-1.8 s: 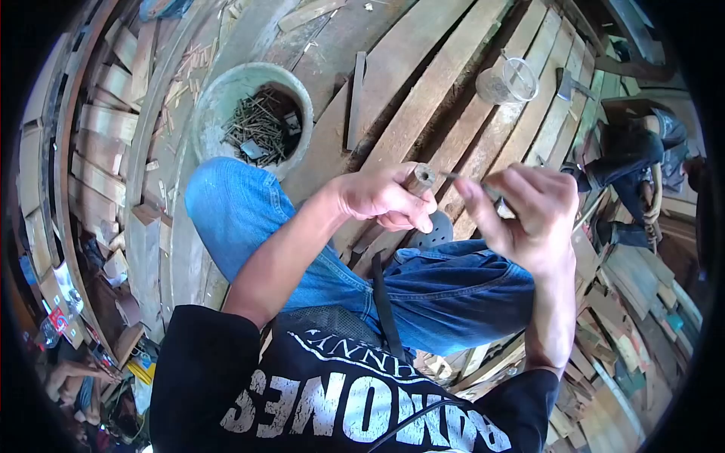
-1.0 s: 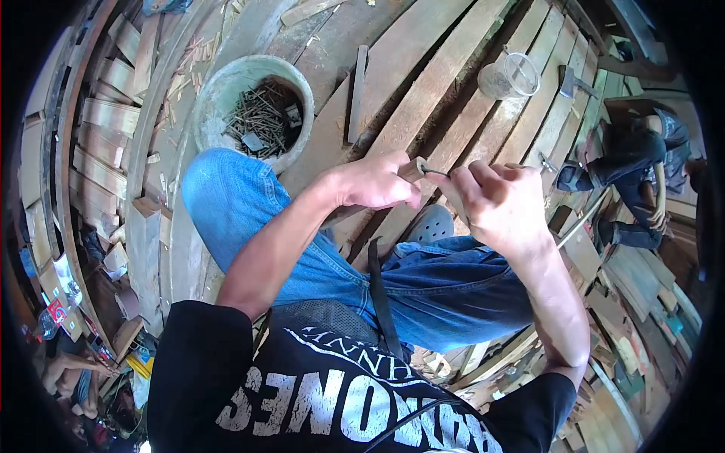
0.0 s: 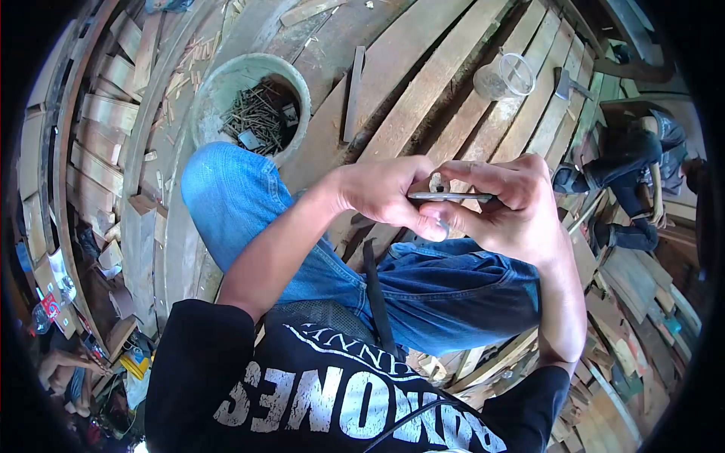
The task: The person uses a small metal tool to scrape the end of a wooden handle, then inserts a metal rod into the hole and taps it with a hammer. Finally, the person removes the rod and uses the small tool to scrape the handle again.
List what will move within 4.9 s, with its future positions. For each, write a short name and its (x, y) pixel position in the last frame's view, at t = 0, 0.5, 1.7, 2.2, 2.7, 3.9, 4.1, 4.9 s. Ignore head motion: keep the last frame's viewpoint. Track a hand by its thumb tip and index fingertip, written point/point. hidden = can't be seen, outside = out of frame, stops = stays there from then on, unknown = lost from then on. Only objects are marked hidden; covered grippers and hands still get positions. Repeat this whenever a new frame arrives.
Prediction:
wooden-handled chisel: (428, 185) (409, 141) (414, 169) (409, 165) (404, 165) (383, 148) stops
small thin metal tool: (453, 197) (484, 148) (519, 107) (464, 184) (460, 184) (443, 162) (442, 163) (440, 155)
left hand: (445, 240)/(429, 224) (442, 142)/(416, 163) (433, 170)/(413, 179) (435, 173)/(407, 185) (430, 169)/(405, 176) (401, 144)/(385, 152) (403, 144)/(388, 151) (404, 140)/(384, 144)
right hand: (440, 203)/(441, 173) (479, 159)/(496, 169) (509, 101)/(526, 131) (454, 186)/(500, 216) (454, 182)/(498, 216) (440, 162)/(478, 193) (436, 161)/(477, 195) (429, 150)/(462, 177)

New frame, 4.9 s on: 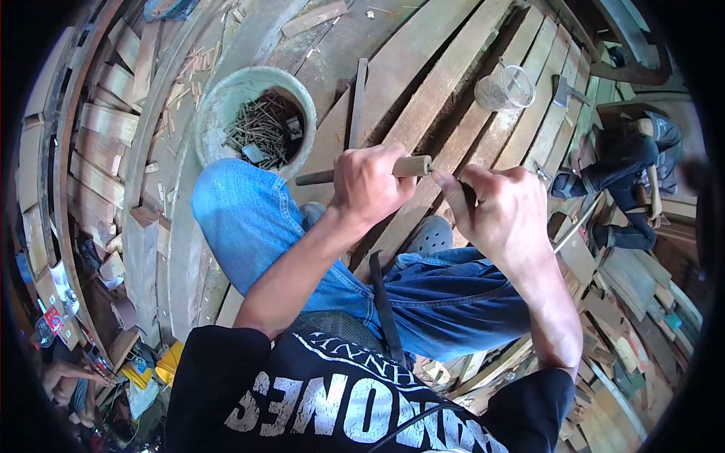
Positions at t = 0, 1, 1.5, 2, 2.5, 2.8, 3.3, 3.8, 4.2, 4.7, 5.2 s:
wooden-handled chisel: (395, 168) (405, 155) (410, 159) (410, 163) (415, 162) (399, 151) (405, 160) (406, 161) (409, 159) (407, 171) (408, 165)
small thin metal tool: (453, 180) (457, 154) (460, 158) (459, 164) (498, 115) (467, 158) (463, 167) (464, 166) (462, 159) (467, 163) (473, 168)
left hand: (415, 161)/(397, 166) (428, 152)/(411, 165) (431, 152)/(415, 167) (427, 160)/(415, 167) (426, 162)/(420, 161) (411, 133)/(396, 153) (419, 150)/(414, 147) (421, 152)/(415, 152) (422, 151)/(409, 159) (423, 158)/(411, 161) (426, 166)/(412, 174)
right hand: (444, 176)/(473, 200) (447, 154)/(482, 176) (453, 158)/(481, 176) (451, 163)/(479, 178) (487, 109)/(505, 136) (461, 156)/(485, 177) (456, 165)/(481, 184) (457, 165)/(482, 185) (456, 158)/(478, 174) (537, 116)/(545, 133) (468, 167)/(492, 187)

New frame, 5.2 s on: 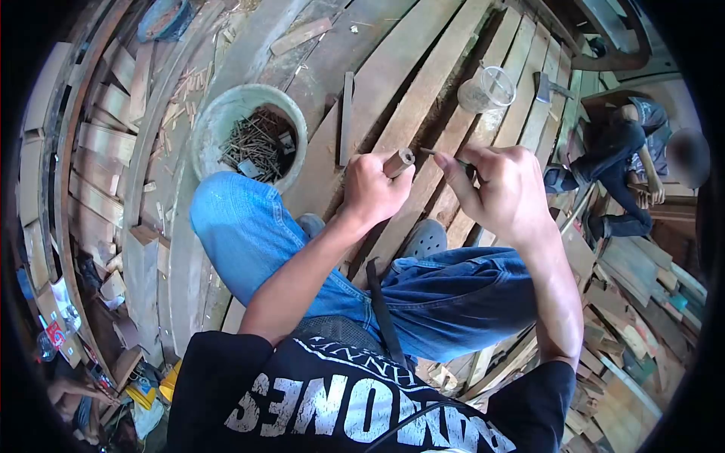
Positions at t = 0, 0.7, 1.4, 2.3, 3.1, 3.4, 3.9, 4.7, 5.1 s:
wooden-handled chisel: (393, 166) (413, 193) (406, 167) (407, 164) (405, 167) (407, 166) (407, 171) (409, 174) (403, 177)
small thin metal tool: (451, 160) hidden hidden (445, 163) (443, 162) (431, 169) (425, 171) (416, 173) (427, 178)
left hand: (410, 166)/(397, 174) (426, 186)/(426, 182) (426, 162)/(419, 167) (418, 166)/(413, 161) (418, 167)/(413, 157) (413, 170)/(411, 158) (410, 173)/(412, 163) (412, 175)/(410, 171) (418, 179)/(416, 171)
right hand: (445, 159)/(471, 176) (518, 133)/(520, 141) (470, 155)/(477, 145) (446, 169)/(437, 158) (448, 168)/(435, 160) (444, 173)/(445, 172) (434, 173)/(439, 176) (432, 177)/(433, 179) (438, 180)/(436, 185)

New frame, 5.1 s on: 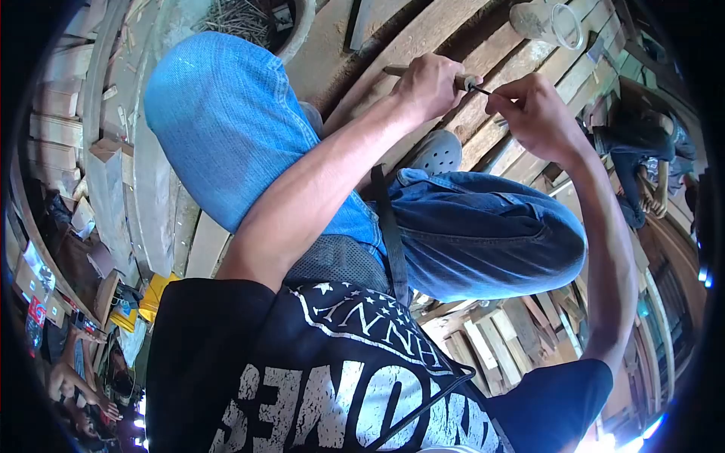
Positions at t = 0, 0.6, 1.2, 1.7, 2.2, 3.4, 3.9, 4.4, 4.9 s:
wooden-handled chisel: (444, 79) (445, 85) (443, 85) (442, 81) (465, 88) (465, 85) (460, 82) (452, 75) (452, 76)
small thin metal tool: (489, 94) (484, 98) (490, 104) (496, 98) (503, 90) (497, 96) (493, 93) (489, 91) (505, 71)
left hand: (463, 87)/(462, 77) (458, 89)/(459, 86) (472, 93)/(469, 90) (488, 99)/(497, 85) (496, 95)/(502, 79) (484, 109)/(488, 77) (487, 104)/(487, 77) (468, 88)/(476, 68) (456, 78)/(462, 57)
right hand: (505, 102)/(496, 106) (498, 115)/(497, 120) (505, 118)/(504, 122) (506, 101)/(508, 106) (529, 108)/(525, 108) (521, 114)/(516, 109) (523, 110)/(519, 104) (516, 111)/(514, 106) (522, 82)/(517, 69)

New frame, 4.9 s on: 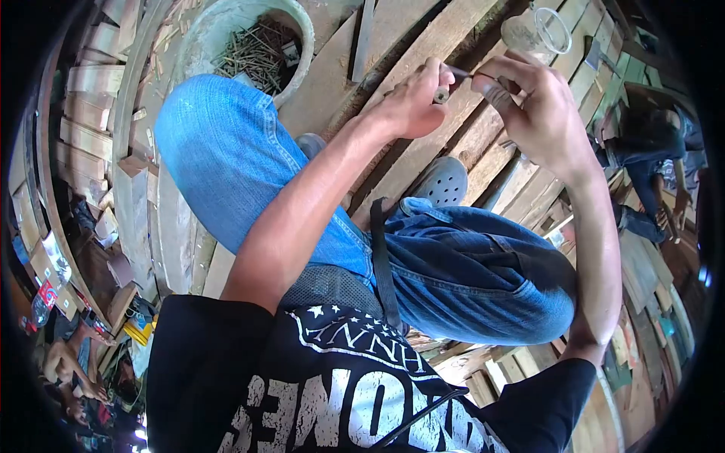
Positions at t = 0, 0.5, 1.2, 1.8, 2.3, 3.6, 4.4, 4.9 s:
wooden-handled chisel: (437, 96) (432, 91) (430, 85) (429, 82) (433, 91) (435, 82) (418, 77) (432, 59)
small thin metal tool: (469, 75) (471, 88) (442, 89) (444, 84) (450, 93) (508, 133) (495, 99) (487, 84)
left hand: (441, 97)/(445, 76) (431, 97)/(434, 96) (445, 90)/(429, 85) (453, 78)/(434, 86) (453, 84)/(447, 91) (487, 82)/(470, 84) (458, 66)/(441, 84) (476, 72)/(461, 66)
right hand: (487, 82)/(481, 71) (471, 93)/(464, 85) (453, 97)/(460, 104) (454, 91)/(460, 101) (455, 96)/(462, 101) (506, 136)/(515, 171) (675, 134)/(646, 154) (487, 79)/(491, 112)

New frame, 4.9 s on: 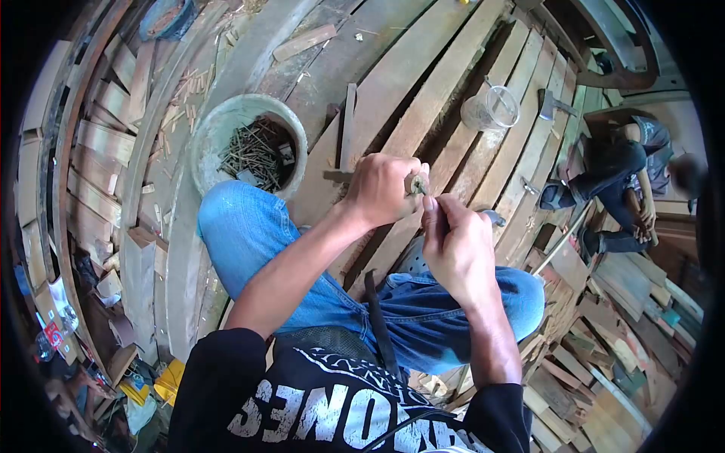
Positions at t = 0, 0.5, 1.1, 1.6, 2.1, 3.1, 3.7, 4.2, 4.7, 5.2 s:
wooden-handled chisel: (397, 182) (383, 170) (394, 163) (385, 166) (395, 170) (405, 181) (378, 163) (358, 168) (392, 185) (374, 185)
small thin metal tool: (431, 204) (422, 179) (425, 177) (426, 178) (432, 185) (445, 200) (447, 211) (444, 209) (442, 208) (428, 207)
left hand: (427, 188)/(418, 184) (419, 172)/(412, 170) (427, 157)/(411, 162) (430, 177)/(417, 166) (422, 164)/(413, 173) (443, 175)/(415, 184) (432, 174)/(429, 176) (417, 166)/(413, 173) (421, 185)/(402, 189) (409, 200)/(401, 195)
right hand: (429, 202)/(435, 222) (423, 182)/(422, 201) (427, 181)/(431, 204) (431, 184)/(434, 202) (527, 159)/(511, 194) (438, 201)/(447, 222) (439, 204)/(445, 220) (478, 207)/(482, 211) (435, 208)/(439, 202) (434, 218)/(436, 210)

